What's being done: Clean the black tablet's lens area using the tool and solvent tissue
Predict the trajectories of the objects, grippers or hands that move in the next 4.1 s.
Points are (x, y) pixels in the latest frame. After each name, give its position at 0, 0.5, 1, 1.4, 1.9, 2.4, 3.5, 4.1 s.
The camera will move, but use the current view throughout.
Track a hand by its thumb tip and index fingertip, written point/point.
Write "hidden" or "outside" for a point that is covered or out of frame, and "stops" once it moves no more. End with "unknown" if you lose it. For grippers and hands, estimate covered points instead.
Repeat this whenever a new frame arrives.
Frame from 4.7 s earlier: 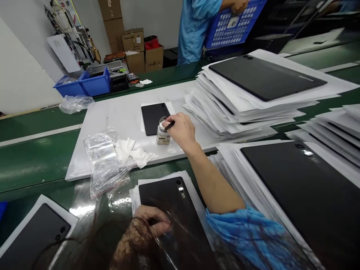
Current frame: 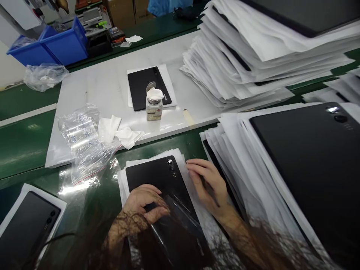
black tweezers: (208, 187) (191, 182) (227, 203) (227, 219) (200, 224) (212, 217) (228, 221) (228, 208)
left hand: (168, 208)/(171, 211) (169, 210)/(170, 213) (169, 208)/(169, 211) (168, 208)/(168, 208) (168, 207)/(166, 210) (165, 203)/(168, 204) stops
right hand: (186, 171)/(182, 168) (182, 167)/(165, 167) (193, 197)/(194, 200) (185, 207)/(189, 213) (172, 207)/(171, 201) (188, 209)/(176, 194) (185, 205)/(192, 215) (187, 192)/(197, 199)

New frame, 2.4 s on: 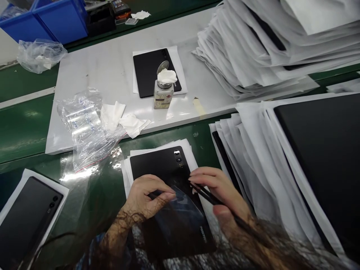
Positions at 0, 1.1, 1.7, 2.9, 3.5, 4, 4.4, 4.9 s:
black tweezers: (225, 209) (243, 214) (243, 202) (209, 152) stops
clear plastic film sheet: (180, 211) (181, 211) (182, 209) hidden (193, 200) (197, 200) (193, 199) (189, 204)
right hand: (199, 201)/(185, 185) (194, 196)/(202, 207) (196, 183)/(208, 191) (191, 147)/(199, 152) (192, 146)/(200, 152) (192, 145)/(200, 153) (190, 146)/(198, 153) (187, 147)/(196, 153)

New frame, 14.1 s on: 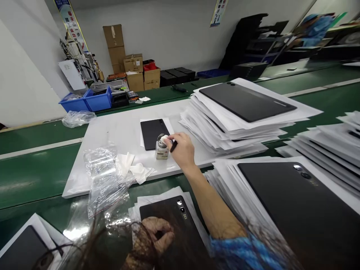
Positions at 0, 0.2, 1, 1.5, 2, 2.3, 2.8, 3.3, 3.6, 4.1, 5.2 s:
black tweezers: (174, 146) (172, 145) (222, 250) (218, 222) (206, 208) (206, 209) (206, 209) (206, 209) (224, 235) (231, 253) (210, 219)
right hand: (165, 137)/(167, 145) (162, 134)/(165, 140) (192, 235)/(197, 246) (192, 215)/(202, 223) (187, 200)/(197, 208) (187, 200)/(196, 208) (186, 200)/(196, 208) (188, 199)/(197, 207) (196, 225)/(205, 234) (197, 240)/(204, 250) (190, 207)/(199, 217)

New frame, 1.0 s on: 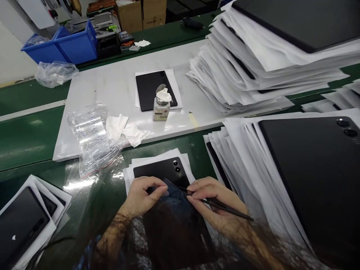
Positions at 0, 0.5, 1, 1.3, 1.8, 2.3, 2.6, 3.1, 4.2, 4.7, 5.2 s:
black tweezers: (218, 204) (217, 179) (204, 166) (204, 167) (204, 167) (205, 166) (222, 190) (226, 206) (207, 175) (210, 175) (201, 189)
right hand: (187, 190)/(191, 200) (189, 173)/(199, 179) (185, 160)/(194, 166) (185, 160)/(194, 166) (184, 159)/(194, 166) (187, 158)/(195, 165) (192, 182)/(200, 188) (191, 194)/(198, 203) (188, 166)/(195, 174) (194, 165)/(198, 171) (184, 173)/(175, 174)

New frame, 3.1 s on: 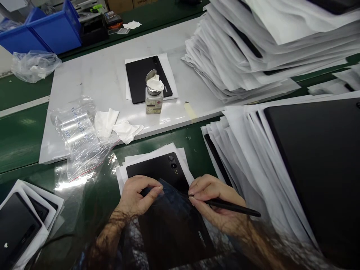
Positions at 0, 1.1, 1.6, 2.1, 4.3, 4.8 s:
black tweezers: (225, 205) (205, 170) (207, 169) (199, 184) hidden (312, 72)
black tablet on white liner: (169, 209) (169, 209) (169, 209) (169, 209) (323, 206) (342, 176)
right hand: (187, 192)/(195, 203) (184, 162)/(192, 168) (190, 160)/(195, 166) (181, 168)/(171, 170) outside (260, 65)/(251, 77)

